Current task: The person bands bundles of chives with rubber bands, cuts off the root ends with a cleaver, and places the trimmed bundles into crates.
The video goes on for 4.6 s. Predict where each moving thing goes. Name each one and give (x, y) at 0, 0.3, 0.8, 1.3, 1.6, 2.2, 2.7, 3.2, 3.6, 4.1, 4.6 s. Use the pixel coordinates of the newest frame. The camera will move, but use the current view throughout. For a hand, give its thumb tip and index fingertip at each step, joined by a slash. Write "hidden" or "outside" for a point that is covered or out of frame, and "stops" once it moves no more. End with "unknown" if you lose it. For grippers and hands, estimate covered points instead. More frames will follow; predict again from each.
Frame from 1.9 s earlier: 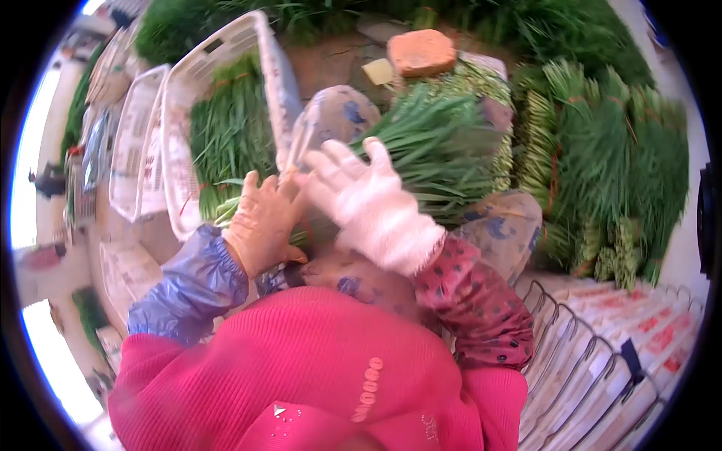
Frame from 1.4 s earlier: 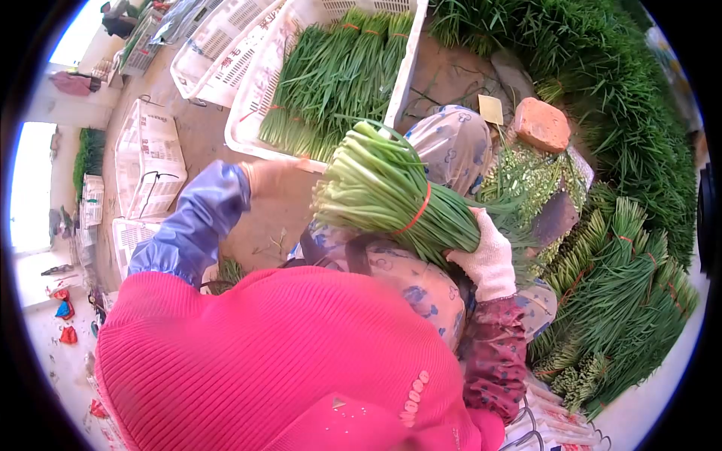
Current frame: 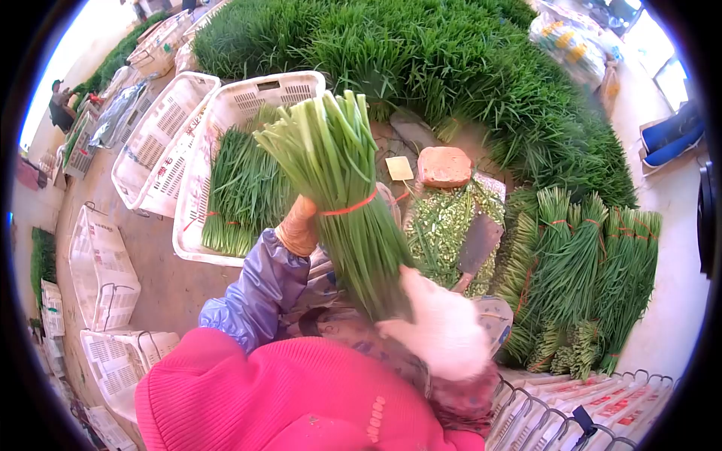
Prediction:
banded chive bundle: (350, 214) (367, 228) (385, 239) (396, 256) (398, 239) (460, 98) (432, 200) (445, 209) (446, 206) (434, 203) (420, 196)
cleaver with wooden handle: (478, 248) (478, 248) (478, 248) (478, 248) (478, 248) (478, 248) (476, 248) (488, 240) (510, 255) (479, 271) (501, 267)
left hand: (304, 202)/(345, 173) (323, 211)/(377, 186) (352, 225)/(400, 181) (356, 240)/(407, 190) (370, 238)/(412, 177) (466, 126)/(473, 37) (433, 226)/(463, 188) (457, 252)/(486, 195) (455, 242)/(489, 187) (432, 234)/(466, 189) (431, 238)/(459, 192)
right hand: (387, 312)/(412, 260) (405, 233)/(400, 210) (525, 179)/(538, 156) (570, 129)/(576, 95) (453, 221)/(458, 199) (569, 219)/(578, 205) (456, 281)/(469, 281) (474, 258)/(475, 257) (491, 276)/(501, 273) (454, 286)/(456, 292) (462, 229)/(471, 235)

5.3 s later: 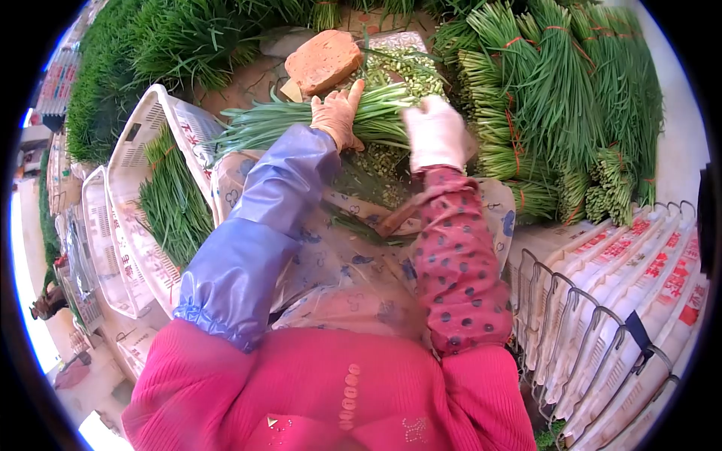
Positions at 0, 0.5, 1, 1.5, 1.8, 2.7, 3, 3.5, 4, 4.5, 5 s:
banded chive bundle: (318, 118) (316, 118) (313, 119) (320, 120) (327, 115) (341, 117) (338, 121) (329, 118) (329, 124) (328, 120) (338, 113)
cleaver with wooden handle: (463, 147) (463, 147) (463, 147) (463, 147) (463, 147) (443, 156) (436, 142) (438, 132) (440, 139) (437, 132) (428, 109)
left hand: (359, 149)/(358, 81) (360, 149)/(358, 80) (360, 148)/(359, 80) (359, 147)/(359, 80) (358, 149)/(359, 71) (397, 149)/(392, 81) (397, 148)/(399, 85) (394, 141)/(394, 84) (382, 139)/(397, 94) (385, 128)/(393, 101) (373, 158)/(386, 75)
right hand: (407, 111)/(421, 112) (393, 112)/(391, 118) (385, 125)/(395, 126) (452, 127)/(457, 128) (419, 216)/(422, 200) (411, 185)/(444, 180) (410, 175)/(431, 163) (417, 189)/(439, 173) (425, 190)/(438, 182) (426, 167)/(432, 161) (414, 147)/(422, 143)

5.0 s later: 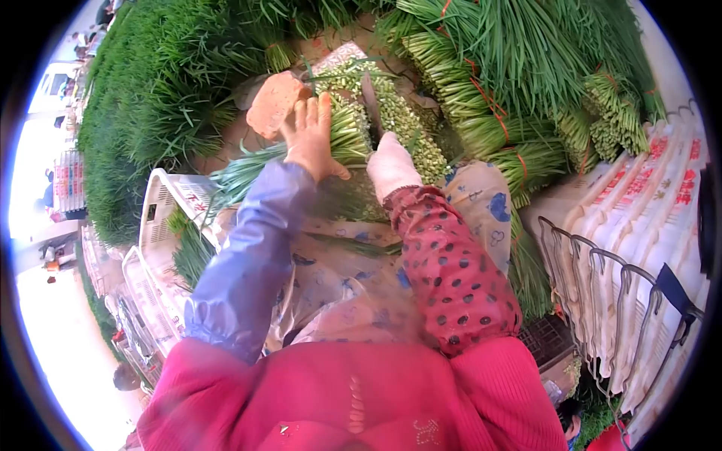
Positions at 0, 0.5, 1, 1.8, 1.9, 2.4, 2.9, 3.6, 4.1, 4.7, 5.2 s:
banded chive bundle: (296, 151) (287, 135) (277, 167) (300, 214) (293, 218) (270, 213) (259, 216) (239, 188) (233, 176) (147, 215) (162, 250)
cleaver with wooden handle: (372, 115) (379, 124) (370, 134) (354, 155) stops
left hand: (345, 178)/(325, 99) (306, 160)/(285, 104) (307, 173)/(257, 124) (311, 228)/(274, 161) (287, 234)/(265, 161) (251, 235)/(259, 161) (214, 230)/(238, 166) (259, 278)/(163, 181) (195, 241)/(127, 188) (190, 247)/(136, 201) (168, 276)/(145, 214)
right hand: (377, 155)/(387, 148) (380, 158)/(386, 157) (297, 169)/(321, 149) (350, 123)/(347, 108) (450, 62)/(420, 52) (290, 260)/(254, 253) (385, 161)/(380, 142) (321, 229)/(311, 175) (273, 242)/(265, 173) (190, 269)/(157, 208) (105, 271)/(94, 283)

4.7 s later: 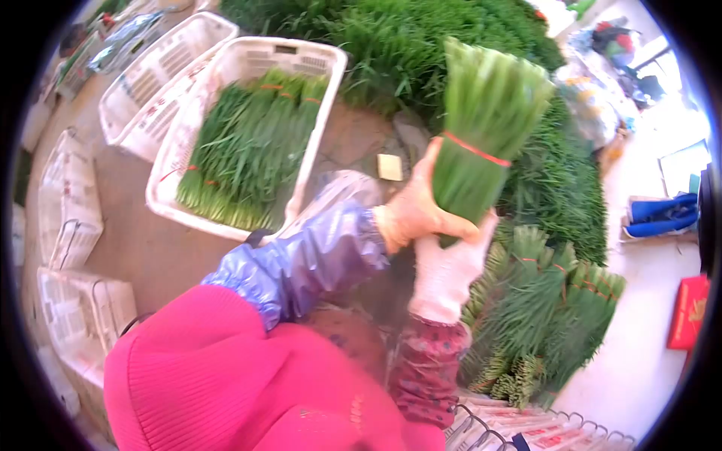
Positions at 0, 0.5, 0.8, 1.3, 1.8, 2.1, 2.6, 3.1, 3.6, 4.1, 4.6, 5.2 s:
banded chive bundle: (468, 180) (426, 183) (436, 198) (440, 208) (434, 216) (434, 215) (419, 219) (420, 218) (422, 190) (420, 199) (331, 104) (185, 112)
left hand: (467, 237)/(453, 143) (440, 216)/(430, 142) (435, 237)/(442, 166) (405, 243)/(440, 206) (380, 252)/(423, 217) (375, 252)/(421, 216) (359, 246)/(416, 200) (353, 255)/(413, 199) (400, 225)/(411, 198) (399, 235)/(419, 191) (313, 121)/(326, 86) (172, 114)/(185, 105)
right hand: (424, 222)/(480, 198) (459, 148)/(447, 122) (478, 139)/(470, 125) (565, 168)/(561, 162) (530, 192)/(527, 183) (503, 197)/(506, 176) (531, 185)/(529, 174) (506, 171)/(508, 160) (424, 289)/(418, 280) (480, 169)/(477, 163) (406, 213)/(405, 211) (398, 206)/(400, 206)

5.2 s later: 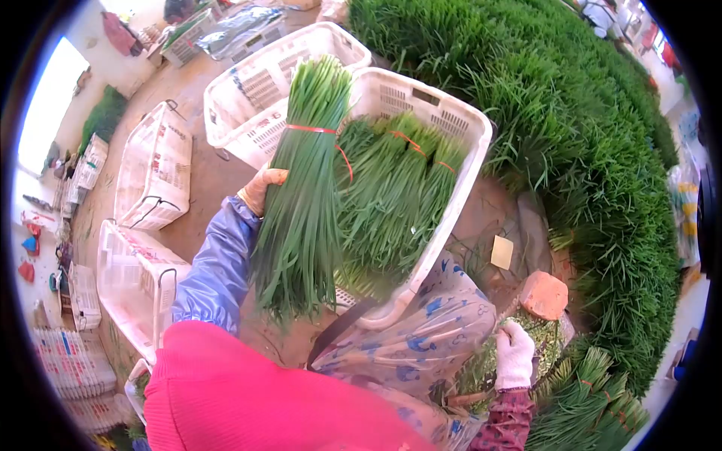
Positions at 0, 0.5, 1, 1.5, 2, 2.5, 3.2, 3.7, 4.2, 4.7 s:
banded chive bundle: (305, 180) (347, 152) (348, 161) (342, 173) (346, 157) (340, 149) stops
left hand: (286, 171)/(304, 157) (350, 130)/(356, 131) (369, 129)/(371, 133) (370, 148)/(364, 131) (353, 182)/(369, 165) (374, 225)/(373, 214) (400, 269)/(406, 258) (483, 363)/(492, 358) (487, 361)/(496, 354) (493, 360)/(498, 351)
right hand: (502, 333)/(504, 332) (499, 314)/(500, 314) (492, 315)/(494, 315) (491, 309)/(484, 313) (482, 352)/(482, 347) (483, 378)/(483, 375) (456, 390)/(463, 378) (584, 406)/(589, 417) (593, 370)/(605, 376) (576, 383)/(601, 377)

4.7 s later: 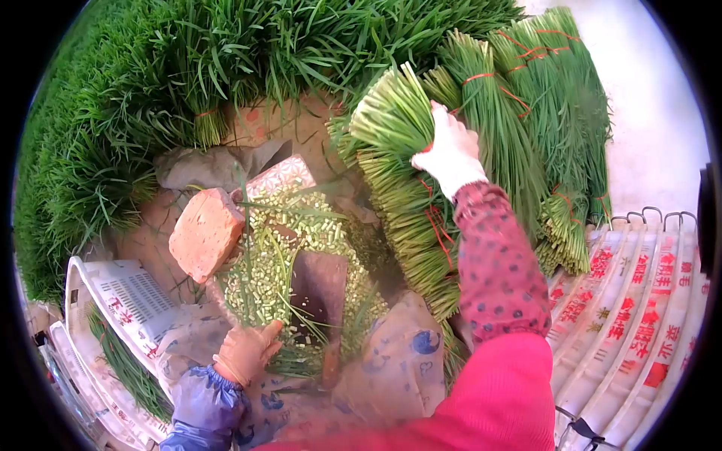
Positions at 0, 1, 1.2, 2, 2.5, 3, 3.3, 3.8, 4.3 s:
banded chive bundle: (434, 158) (215, 426) (207, 442) (208, 422) (220, 422) (227, 413) (233, 406) (138, 450) (222, 436)
left hand: (278, 346)/(276, 325) outside/(201, 409) outside/(187, 429) outside/(232, 415) outside/(241, 414) outside/(236, 407) outside/(232, 402) unknown
right hand: (421, 161)/(440, 103) outside outside unknown

